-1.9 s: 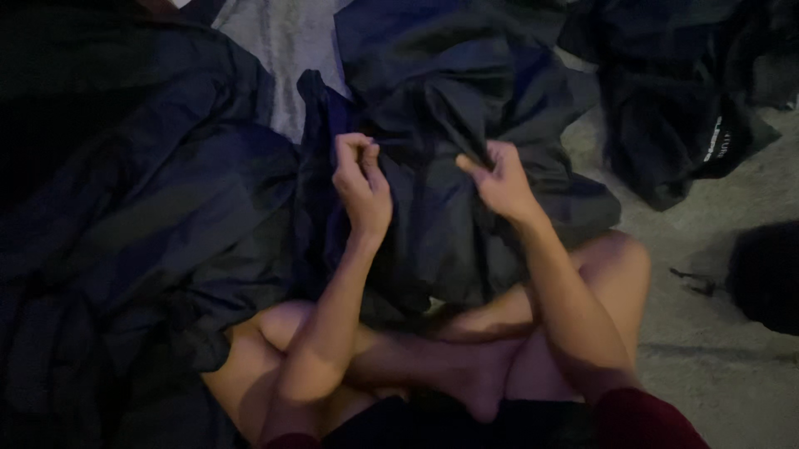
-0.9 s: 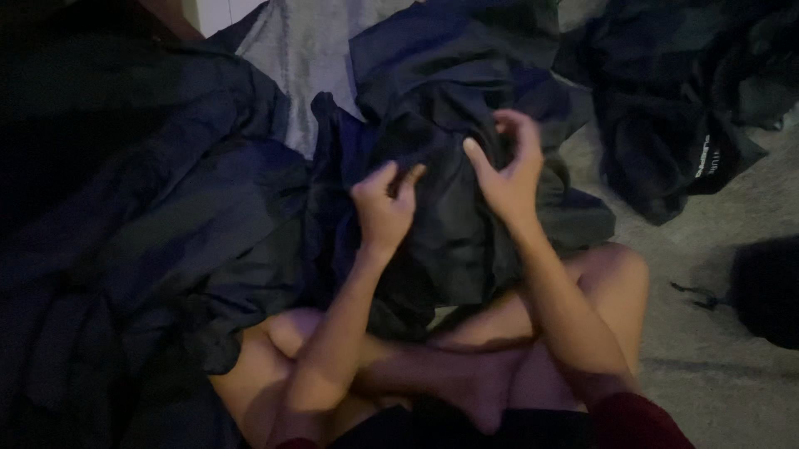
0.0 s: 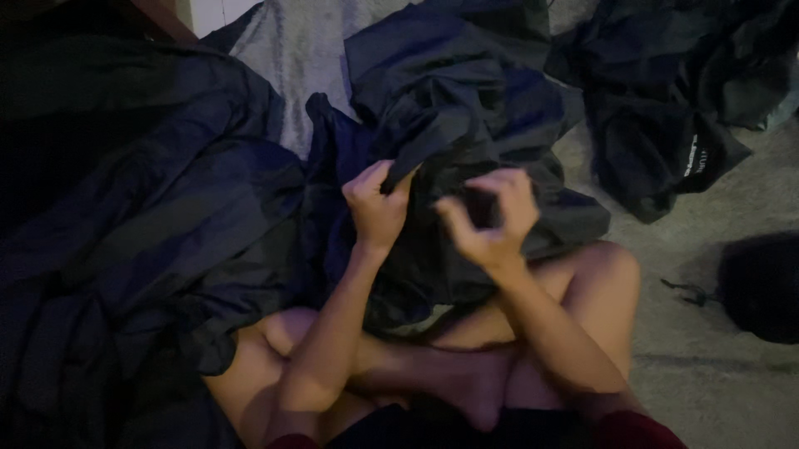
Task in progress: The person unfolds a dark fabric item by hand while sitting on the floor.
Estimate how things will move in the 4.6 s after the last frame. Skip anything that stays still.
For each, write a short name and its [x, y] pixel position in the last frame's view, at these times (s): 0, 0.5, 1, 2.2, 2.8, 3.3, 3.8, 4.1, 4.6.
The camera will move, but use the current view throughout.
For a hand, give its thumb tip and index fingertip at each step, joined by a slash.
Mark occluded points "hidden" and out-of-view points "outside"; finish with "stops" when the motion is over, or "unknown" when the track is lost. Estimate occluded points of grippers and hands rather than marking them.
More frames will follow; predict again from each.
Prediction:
dark navy fabric cover with olive lining: [449, 156] [450, 154] [448, 148] [450, 146] [449, 143] stops
left hand: [420, 169]/[410, 181] [434, 196]/[419, 194] [398, 164]/[402, 192] [435, 180]/[429, 194] [420, 171]/[423, 182] [422, 178]/[424, 197] [421, 172]/[426, 179] [436, 185]/[428, 187] [453, 193]/[449, 213]
right hand: [440, 200]/[471, 182] [494, 130]/[489, 141] [463, 177]/[478, 163] [448, 171]/[451, 178] [438, 202]/[450, 199] [439, 203]/[450, 198] [472, 186]/[484, 187] [447, 197]/[460, 209] [481, 156]/[479, 169]

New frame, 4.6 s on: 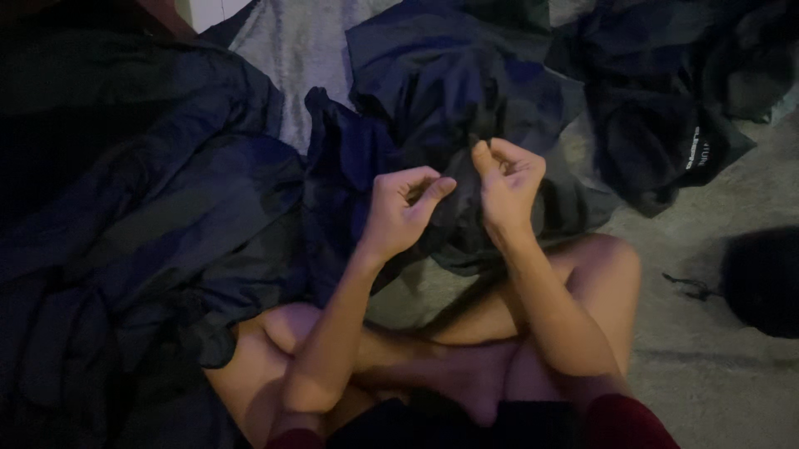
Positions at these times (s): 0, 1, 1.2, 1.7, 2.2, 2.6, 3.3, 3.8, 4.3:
left hand: [452, 186]/[448, 206] [438, 182]/[435, 187] [444, 186]/[437, 184] [427, 165]/[421, 162] [411, 162]/[416, 172] [442, 188]/[413, 176] [424, 172]/[412, 214] [400, 171]/[397, 205] [421, 184]/[433, 213]
right hand: [481, 149]/[479, 162] [447, 188]/[468, 192] [452, 184]/[461, 192] [448, 178]/[453, 182] [431, 197]/[447, 184] [453, 152]/[467, 166] [437, 173]/[442, 198] [429, 185]/[434, 202] [456, 184]/[448, 197]

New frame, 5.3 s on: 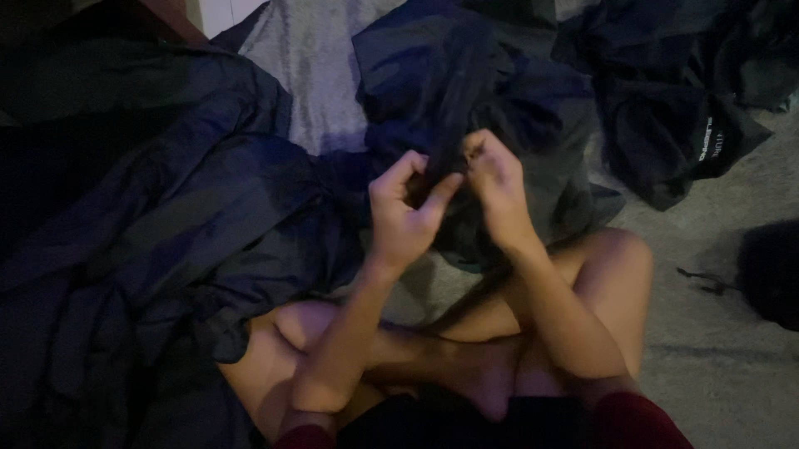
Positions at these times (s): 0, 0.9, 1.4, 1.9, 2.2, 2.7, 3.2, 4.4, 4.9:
dark navy fabric cover with olive lining: [472, 118] [479, 132] [467, 136] [467, 138] [456, 133] [468, 137] [469, 132] [464, 134] [475, 121]
left hand: [459, 190]/[449, 192] [441, 179]/[439, 174] [408, 160]/[412, 170] [419, 170]/[418, 168] [401, 156]/[411, 153] [446, 201]/[424, 199] [450, 188]/[419, 176] [442, 181]/[442, 203] [434, 256]/[453, 220]
right hand: [478, 157]/[466, 166] [496, 145]/[497, 132] [496, 139]/[494, 149] [480, 137]/[476, 141] [455, 176]/[473, 144] [496, 123]/[493, 109] [467, 168]/[474, 176] [473, 151]/[484, 152] [472, 208]/[488, 154]

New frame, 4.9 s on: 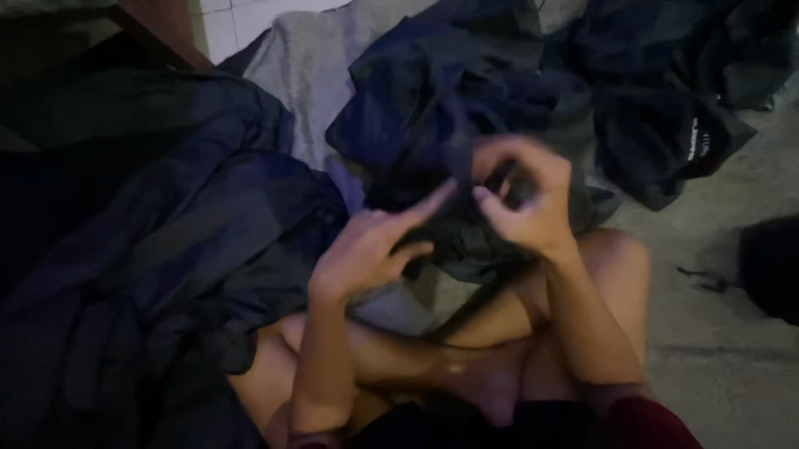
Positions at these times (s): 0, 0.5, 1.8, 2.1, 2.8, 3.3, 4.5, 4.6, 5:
dark navy fabric cover with olive lining: [464, 125] [475, 136] [405, 60] [417, 134] [439, 208] [469, 225] [436, 194] [449, 193] [430, 189]
left hand: [431, 255]/[447, 219] [395, 267]/[402, 213] unknown
right hand: [465, 207]/[477, 155] [396, 260]/[399, 227] [644, 22]/outside [520, 222]/[529, 225] [442, 194]/[433, 154] [467, 229]/[466, 168] [541, 103]/[568, 53] [510, 114]/[535, 68] [462, 180]/[455, 123]

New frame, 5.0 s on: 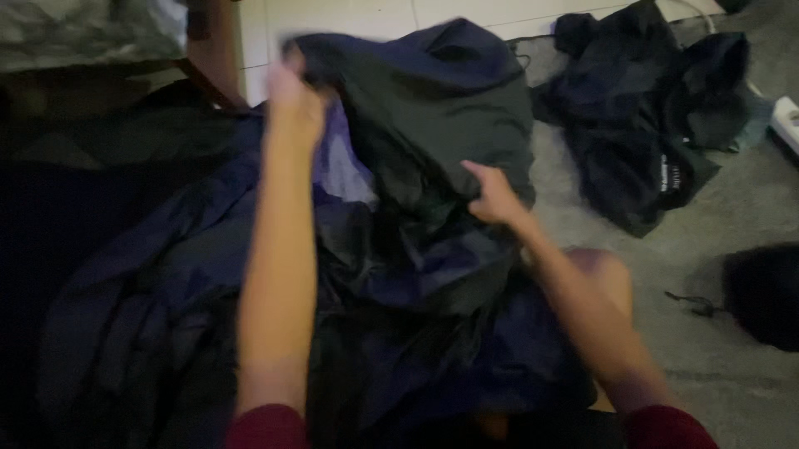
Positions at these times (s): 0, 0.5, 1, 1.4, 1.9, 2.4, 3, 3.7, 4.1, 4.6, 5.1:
dark navy fabric cover with olive lining: [437, 212] [413, 205] [421, 249] [411, 215] [449, 219] [466, 218] [463, 223] [428, 222] [427, 216] [431, 212] [426, 221]
right hand: [467, 207]/[460, 159] [511, 152]/[543, 88] [484, 229]/[489, 182] [528, 200]/[512, 159] [520, 111]/[523, 108] [373, 33]/[405, 22] [512, 201]/[537, 161] [432, 233]/[457, 161] [446, 254]/[456, 253] [449, 111]/[533, 77] [443, 177]/[484, 121]

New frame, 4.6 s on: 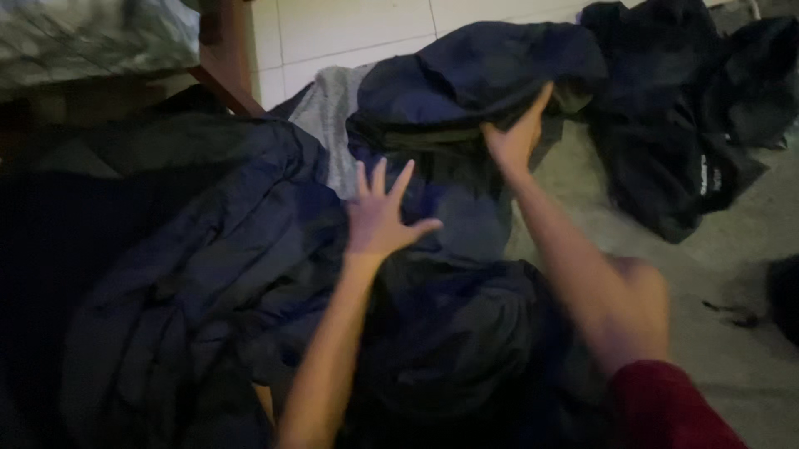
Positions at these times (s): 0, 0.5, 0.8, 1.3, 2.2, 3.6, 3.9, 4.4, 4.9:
dark navy fabric cover with olive lining: [449, 218] [444, 225] [448, 235] [448, 225] [447, 217] [449, 227] stops
left hand: [445, 235]/[411, 178] [423, 293]/[428, 280] [421, 316]/[408, 319] [398, 203]/[392, 189] [368, 159]/[365, 150] [351, 202]/[349, 202] [422, 203]/[426, 191] [416, 209]/[391, 202] [366, 169]/[361, 169]
right hand: [469, 112]/[559, 74] [462, 181]/[506, 122] [501, 249]/[509, 234] [498, 188]/[498, 177] [507, 121]/[514, 116] [555, 176]/[553, 171] [503, 179]/[514, 166] [510, 184]/[526, 183] [518, 129]/[520, 133]

